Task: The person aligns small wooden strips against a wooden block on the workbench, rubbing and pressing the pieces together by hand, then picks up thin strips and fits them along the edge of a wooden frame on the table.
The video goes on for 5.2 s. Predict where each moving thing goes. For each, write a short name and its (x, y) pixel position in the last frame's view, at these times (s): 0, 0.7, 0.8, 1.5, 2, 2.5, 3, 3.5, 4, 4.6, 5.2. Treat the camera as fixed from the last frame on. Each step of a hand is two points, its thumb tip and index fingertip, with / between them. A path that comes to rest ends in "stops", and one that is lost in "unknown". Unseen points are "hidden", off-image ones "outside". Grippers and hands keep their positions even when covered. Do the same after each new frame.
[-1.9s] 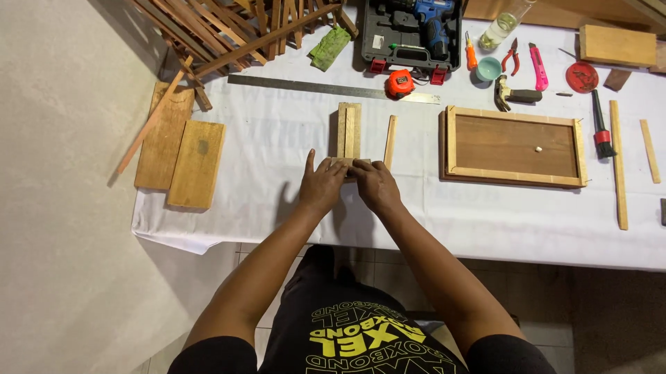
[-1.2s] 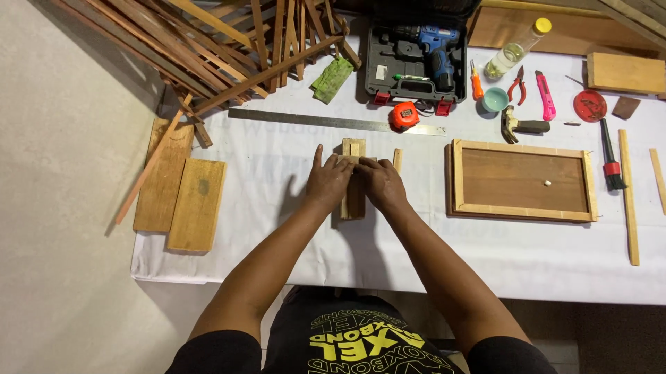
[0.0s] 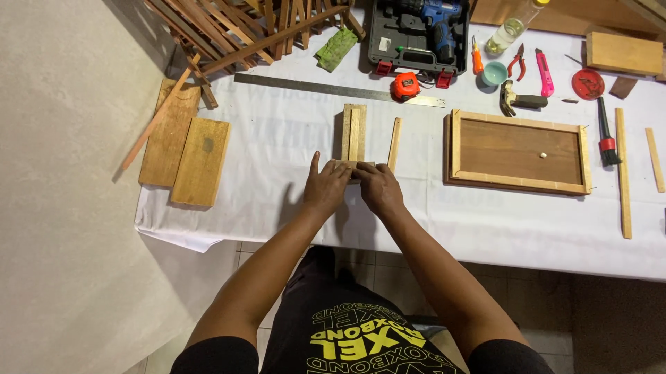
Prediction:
small brown sanding block: (354, 167) (357, 118) (357, 121) (354, 176) (356, 129) (357, 120) (354, 168) (396, 167) (410, 155) (415, 165) (415, 165)
left hand: (340, 181)/(348, 166) (346, 134)/(351, 123) (346, 137)/(352, 124) (339, 189)/(347, 175) (345, 144)/(351, 131) (345, 136)/(352, 124) (342, 182)/(347, 167) (380, 175)/(388, 166) (396, 166)/(398, 161) (359, 151)/(355, 146) (355, 152)/(349, 142)
right hand: (365, 178)/(354, 169) (364, 136)/(357, 122) (365, 139)/(357, 126) (362, 188)/(351, 181) (362, 147)/(355, 133) (363, 139)/(356, 124) (367, 180)/(353, 170) (403, 182)/(395, 169) (412, 175)/(411, 160) (365, 159)/(362, 142) (359, 159)/(355, 139)

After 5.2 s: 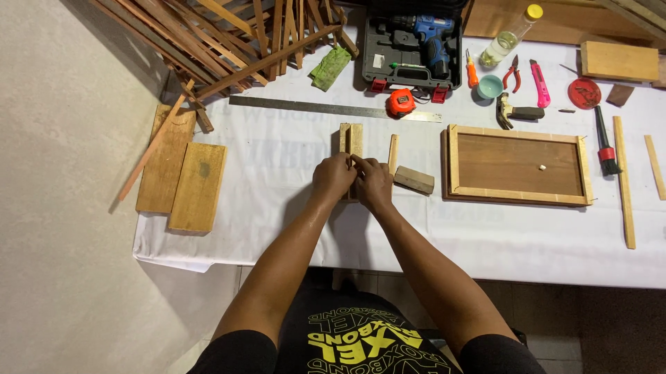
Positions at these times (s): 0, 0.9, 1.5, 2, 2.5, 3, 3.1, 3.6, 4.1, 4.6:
small brown sanding block: (414, 180) (414, 180) (414, 180) (409, 177) (416, 176) (381, 166) (363, 171) (351, 169) (354, 168) (353, 162)
left hand: (354, 169)/(348, 158) (347, 168)/(347, 157) (345, 168)/(345, 156) (400, 186)/(403, 175) (403, 182)/(404, 183) (370, 171)/(375, 165) (353, 178)/(357, 168) (343, 187)/(348, 171) (350, 189)/(348, 162) (351, 189)/(350, 148)
right hand: (358, 176)/(353, 156) (352, 174)/(355, 161) (353, 175)/(354, 160) (412, 189)/(412, 176) (415, 189)/(418, 183) (389, 173)/(384, 164) (376, 178)/(367, 167) (362, 188)/(353, 166) (360, 182)/(352, 161) (364, 175)/(353, 156)

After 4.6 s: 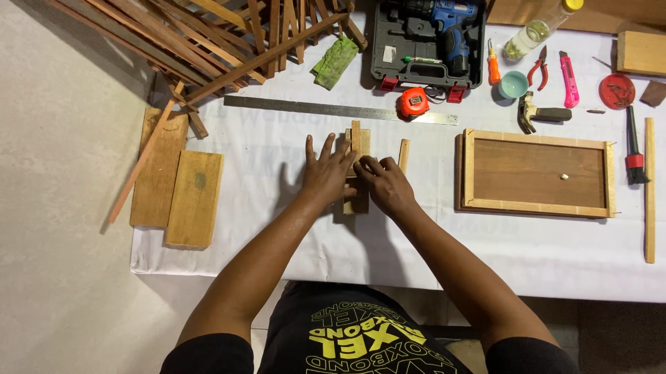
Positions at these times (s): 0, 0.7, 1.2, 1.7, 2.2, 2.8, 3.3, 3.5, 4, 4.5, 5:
small brown sanding block: (356, 169) (353, 164) (356, 169) (353, 146) (355, 162) (355, 146) (358, 156) (360, 160) (361, 138) (362, 138) (355, 181)
thin pale wooden strip: (356, 154) (354, 152) (353, 153) (353, 158) (352, 148) (355, 159) (354, 149) (353, 146) (356, 152) (356, 155) (350, 141)
left hand: (353, 197)/(353, 151) (354, 187)/(354, 181) (354, 202)/(351, 188) (357, 195)/(357, 184) (352, 173)/(338, 137) (349, 180)/(346, 132) (351, 181)/(348, 129) (351, 173)/(344, 126) (350, 176)/(346, 119) (355, 180)/(352, 125) (340, 158)/(353, 146)
right hand: (368, 183)/(356, 162) (368, 177)/(356, 163) (371, 180)/(355, 165) (360, 161)/(354, 145) (371, 173)/(355, 161) (367, 161)/(356, 146) (363, 167)/(354, 155) (370, 170)/(356, 161) (365, 151)/(356, 140) (367, 154)/(356, 142) (373, 185)/(354, 175)

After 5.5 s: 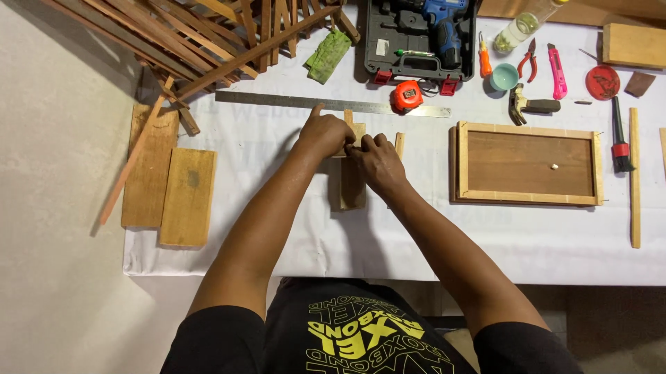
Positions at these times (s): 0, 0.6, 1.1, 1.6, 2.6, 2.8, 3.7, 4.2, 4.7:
small brown sanding block: (349, 151) (346, 174) (346, 162) (352, 155) (357, 143) (356, 152) (361, 155) (349, 153) (347, 114)
left hand: (340, 141)/(350, 144) (344, 158)/(347, 140) (335, 133)/(354, 121) (346, 137)/(353, 131) (342, 138)/(350, 137) (345, 143)/(349, 140) (342, 163)/(328, 144) (347, 172)/(327, 142) (345, 170)/(321, 116)
right hand: (361, 158)/(350, 149) (361, 183)/(347, 170) (362, 171)/(348, 159) (362, 163)/(350, 152) (358, 157)/(355, 151) (359, 165)/(352, 159) (380, 160)/(364, 144) (356, 169)/(347, 149) (362, 129)/(347, 111)

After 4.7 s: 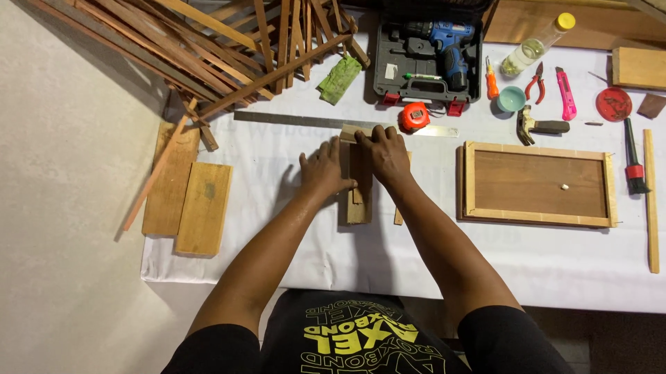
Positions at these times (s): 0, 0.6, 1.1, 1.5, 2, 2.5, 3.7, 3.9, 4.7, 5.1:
small brown sanding block: (358, 134) (398, 183) (356, 183) (297, 185) (287, 184) stops
thin pale wooden strip: (356, 166) (355, 164) (355, 164) (355, 164) (355, 164) (360, 165) (395, 177) (413, 182) (431, 183) (430, 184)
thin pale wooden strip: (401, 201) (401, 201) (401, 201) (401, 201) (401, 201) (401, 201) (401, 201) (401, 201) (427, 181) (424, 182)
left hand: (356, 187)/(333, 136) (389, 185)/(385, 164) (346, 175)/(348, 164) (283, 182)/(288, 174) (327, 170)/(326, 162) (366, 171)/(350, 161) (394, 185)/(392, 171) (412, 189)/(407, 173) (420, 179)/(411, 167) (407, 180)/(402, 170)
right hand: (372, 148)/(357, 132) (422, 199)/(405, 187) (369, 206)/(363, 200) (304, 199)/(296, 195) (333, 184)/(334, 178) (372, 187)/(369, 174) (398, 178)/(396, 172) (416, 184)/(414, 178) (426, 179)/(427, 169) (420, 177)/(420, 166)

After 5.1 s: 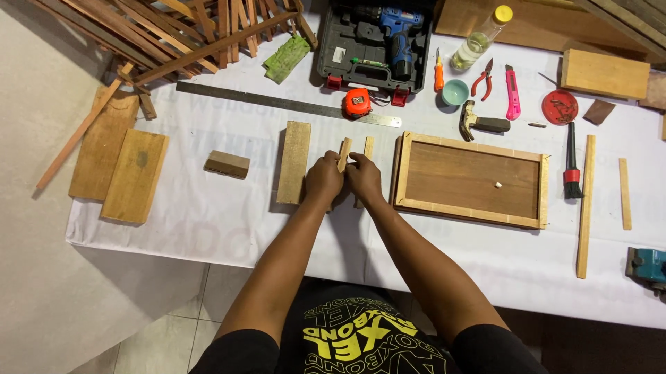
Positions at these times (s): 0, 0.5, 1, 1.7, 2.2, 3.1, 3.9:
small brown sanding block: (227, 165) (227, 165) (227, 165) (227, 165) (237, 164) (293, 161) (298, 141)
thin pale wooden strip: (340, 167) (296, 165) (273, 153) (271, 159) stops
left hand: (339, 167)/(335, 157) (306, 160)/(301, 145) (283, 162)/(285, 144) (273, 156)/(274, 143) (215, 173)/(225, 157) (280, 182)/(275, 152) (286, 193)/(286, 137)
right hand: (349, 164)/(353, 154) (311, 153)/(311, 143) (289, 155)/(294, 145) (275, 154)/(275, 141) (221, 174)/(223, 163) (287, 174)/(278, 162) (292, 160)/(286, 140)

